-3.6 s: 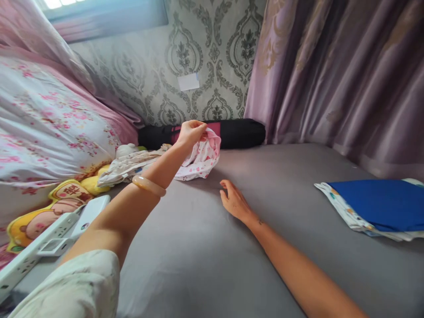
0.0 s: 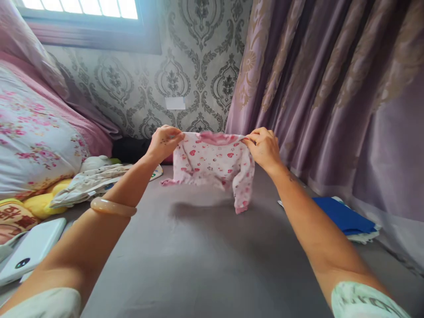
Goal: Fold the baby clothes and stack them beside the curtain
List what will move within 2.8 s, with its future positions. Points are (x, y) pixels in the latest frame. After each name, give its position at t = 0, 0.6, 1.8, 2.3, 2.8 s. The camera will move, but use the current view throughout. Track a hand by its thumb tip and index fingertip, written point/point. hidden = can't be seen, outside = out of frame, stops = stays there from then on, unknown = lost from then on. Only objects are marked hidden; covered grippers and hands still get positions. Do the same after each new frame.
pink patterned baby shirt: (212, 162) (210, 173) (199, 243) (200, 231) (200, 227)
left hand: (184, 136)/(182, 138) (179, 136)/(179, 137) (183, 189)/(184, 191) (182, 184)/(182, 186) (188, 183)/(188, 184)
right hand: (241, 138)/(241, 141) (243, 134)/(242, 140) (225, 190)/(227, 191) (221, 185)/(223, 184) (215, 182)/(215, 182)

